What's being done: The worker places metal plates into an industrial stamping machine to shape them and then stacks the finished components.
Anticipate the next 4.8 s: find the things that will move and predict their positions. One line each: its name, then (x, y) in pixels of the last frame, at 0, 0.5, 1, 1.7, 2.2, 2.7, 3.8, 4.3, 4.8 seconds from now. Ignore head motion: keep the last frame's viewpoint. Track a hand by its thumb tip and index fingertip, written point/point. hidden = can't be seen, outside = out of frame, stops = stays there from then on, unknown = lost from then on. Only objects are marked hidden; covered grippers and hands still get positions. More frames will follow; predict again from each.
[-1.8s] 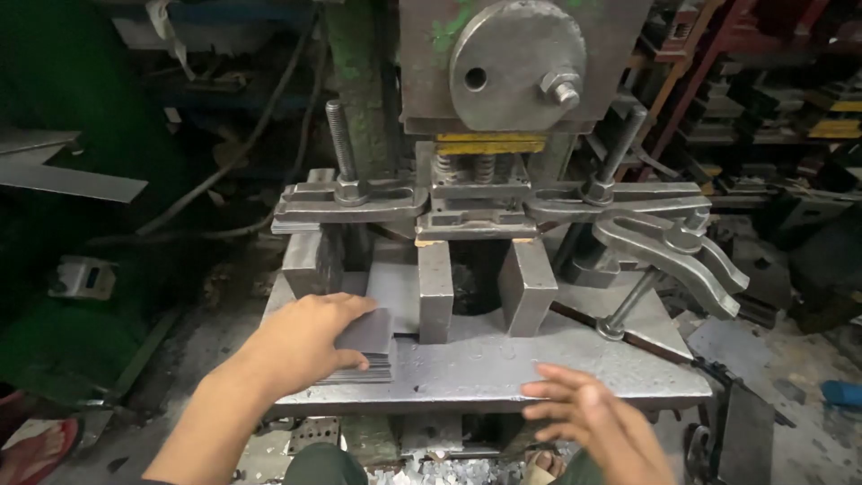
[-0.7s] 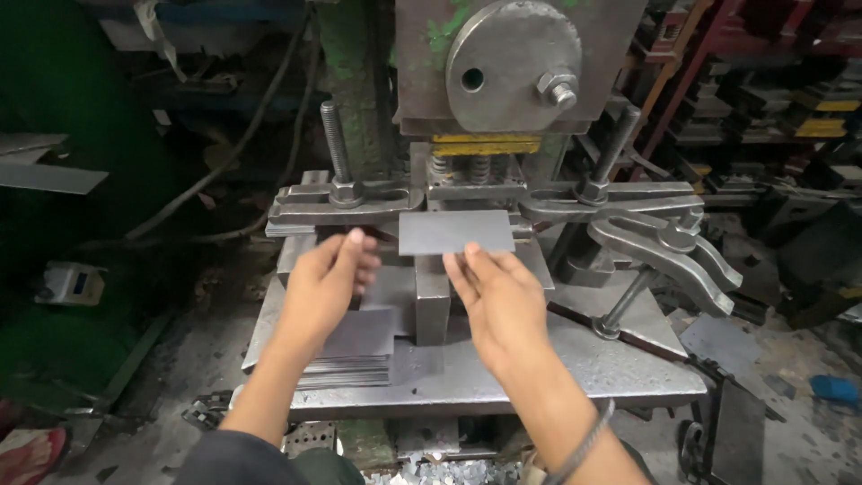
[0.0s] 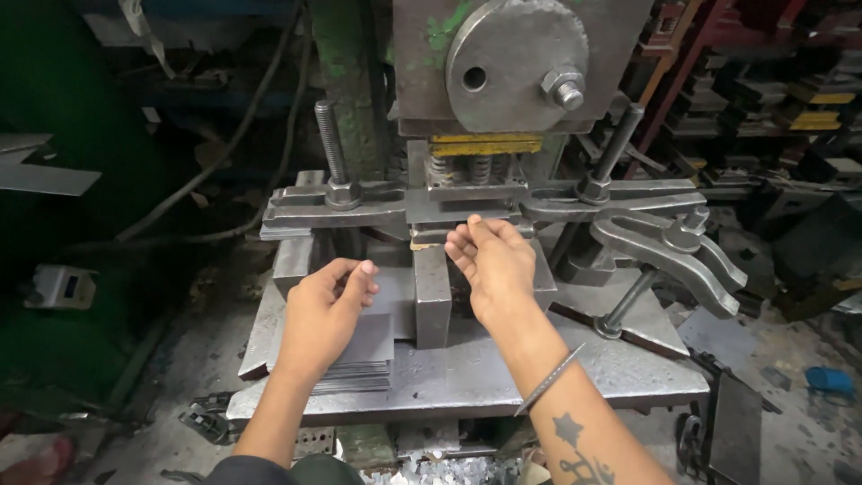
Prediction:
grey rectangular metal plate: (457, 210) (458, 207) (465, 194) (449, 255) (436, 258) (443, 209) (458, 198) (449, 203) (495, 366)
left hand: (365, 270)/(375, 278) (368, 274)/(379, 284) (374, 277)/(379, 281) (375, 267)/(369, 217) (398, 256)/(402, 256) (374, 252)/(386, 265) (372, 264)/(385, 269) (374, 266)/(384, 268) (377, 266)/(382, 257)
right hand: (480, 214)/(478, 223) (480, 218)/(478, 226) (475, 219)/(470, 222) (480, 275)/(476, 280) (457, 297)/(447, 291) (475, 225)/(476, 231) (474, 217)/(469, 224) (472, 210)/(467, 219) (515, 386)/(511, 387)

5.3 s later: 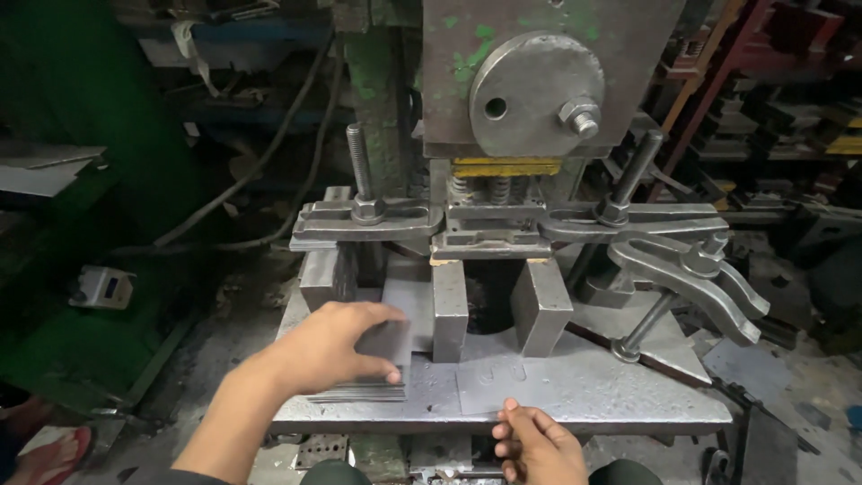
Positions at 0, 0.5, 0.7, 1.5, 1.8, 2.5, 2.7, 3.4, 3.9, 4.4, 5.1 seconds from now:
grey rectangular metal plate: (377, 345) (425, 342) (421, 359) (472, 226) (477, 226) (478, 226) (475, 228) (422, 287) (429, 283) (463, 233) (472, 227)
left hand: (388, 381)/(400, 323) (404, 292)/(430, 313) (427, 301)/(442, 321) (393, 289)/(402, 291) (393, 290)/(402, 293) (393, 290)/(402, 294) (392, 290)/(402, 293) (391, 295)/(392, 302) (383, 285)/(398, 295) (379, 274)/(398, 290) (381, 278)/(396, 291)
right hand: (513, 402)/(501, 418) (465, 346)/(441, 348) (447, 358)/(450, 369) (487, 236)/(485, 240) (493, 234)/(489, 241) (491, 237)/(487, 242) (490, 238)/(486, 241) (443, 313)/(415, 323) (448, 299)/(442, 305) (475, 242)/(474, 242) (480, 240)/(484, 244)

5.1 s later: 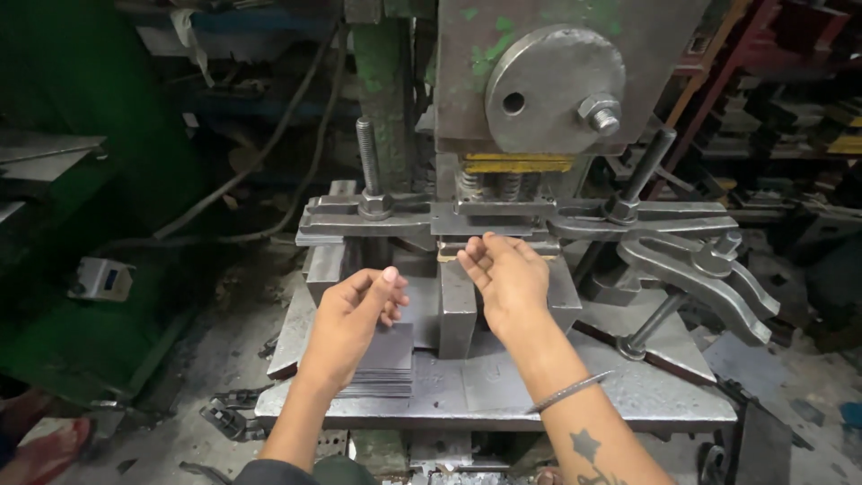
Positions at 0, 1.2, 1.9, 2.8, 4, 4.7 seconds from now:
grey rectangular metal plate: (482, 221) (505, 216) (519, 380) (510, 378) stops
grey rectangular metal plate: (384, 349) (384, 349) (384, 349) (373, 337) (489, 220) (487, 218)
left hand: (391, 271)/(405, 285) (394, 279)/(408, 289) (394, 281)/(406, 284) (362, 372)/(371, 323) (407, 288)/(414, 305) (408, 289)/(411, 304)
right hand: (489, 235)/(494, 238) (502, 235)/(493, 235) (522, 393)/(513, 394) (511, 406)/(499, 414) (502, 232)/(503, 236) (503, 227)/(501, 234)

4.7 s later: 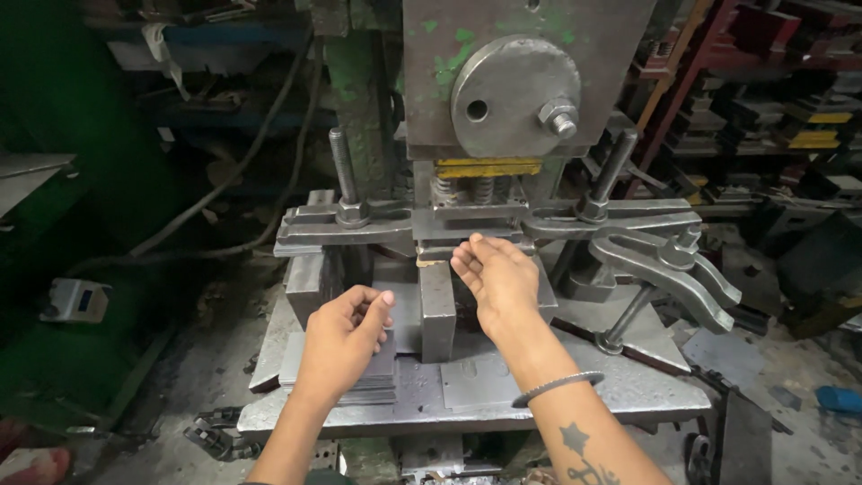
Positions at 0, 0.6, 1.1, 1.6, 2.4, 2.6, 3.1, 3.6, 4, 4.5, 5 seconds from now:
grey rectangular metal plate: (463, 226) (465, 227) (426, 281) (412, 305) (460, 230) (463, 229) (464, 229) (469, 230) (485, 333) (487, 391) (482, 394)
left hand: (387, 300)/(391, 314) (389, 302)/(393, 317) (380, 307)/(392, 308) (389, 311)/(386, 319) (370, 290)/(387, 306) (369, 292)/(385, 307) (371, 292)/(385, 307) (373, 296)/(387, 309) (380, 304)/(387, 308) (396, 352)/(389, 308) (375, 392)/(388, 325)
right hand: (480, 235)/(478, 241) (477, 239)/(473, 241) (464, 286)/(454, 290) (432, 324)/(421, 301) (474, 244)/(470, 242) (478, 241)/(473, 242) (482, 243)/(475, 245) (484, 242)/(476, 242) (514, 356)/(501, 358) (511, 395)/(503, 414) (505, 393)/(496, 410)

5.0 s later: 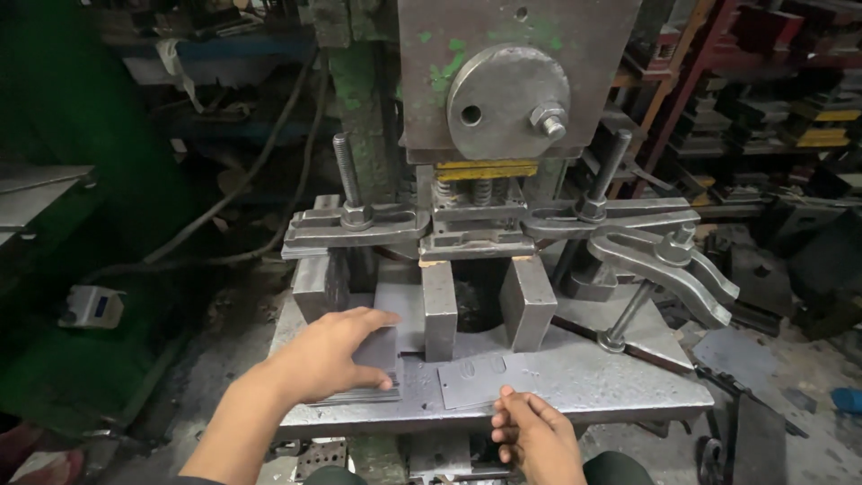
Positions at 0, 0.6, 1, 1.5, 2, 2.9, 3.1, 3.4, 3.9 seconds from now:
grey rectangular metal plate: (370, 350) (342, 334) (345, 318) (430, 307) (457, 226) (463, 226) stops
grey rectangular metal plate: hidden hidden hidden (362, 342) (341, 348) (362, 363) (361, 362) (371, 364) (371, 364)
left hand: (380, 387)/(393, 323) (375, 324)/(371, 266) (308, 274)/(328, 269) (327, 302)/(345, 293) (306, 330)/(288, 308) (369, 314)/(372, 306) stops
right hand: (509, 390)/(500, 407) (496, 392)/(484, 402) (477, 391)/(461, 403) (458, 313)/(450, 314) (473, 245)/(473, 244) (482, 236)/(480, 241) (483, 235)/(479, 243) (481, 238)/(477, 241) (477, 240)/(470, 239)

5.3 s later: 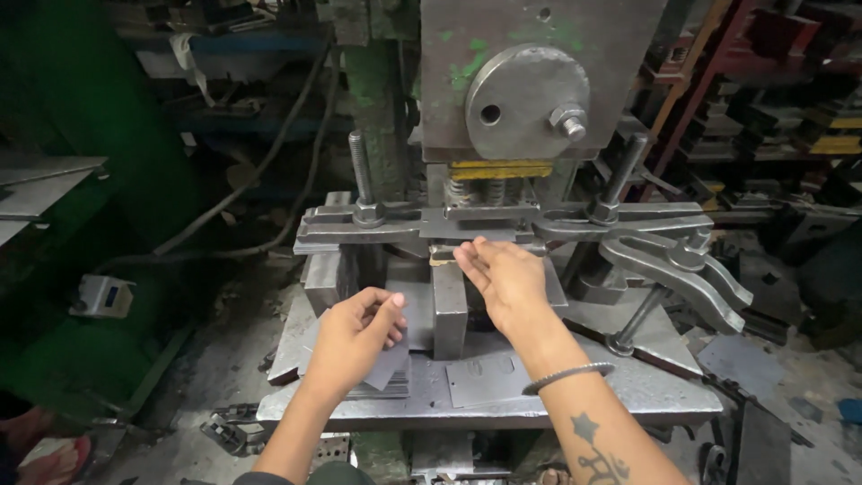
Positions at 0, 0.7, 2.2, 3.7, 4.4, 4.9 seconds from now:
grey rectangular metal plate: (470, 225) (463, 229) (468, 229) (464, 233) (482, 292) (490, 384)
grey rectangular metal plate: (379, 361) (379, 361) (379, 361) (379, 361) (379, 361) (333, 348)
left hand: (396, 300)/(402, 310) (397, 309)/(403, 315) (391, 313)/(395, 316) (385, 316)/(388, 317) (359, 299)/(359, 283) (295, 339)/(283, 345)
right hand: (482, 237)/(480, 245) (477, 241)/(472, 243) (487, 243)/(481, 247) (480, 246)/(478, 252) (504, 306)/(497, 310) (515, 399)/(505, 414)

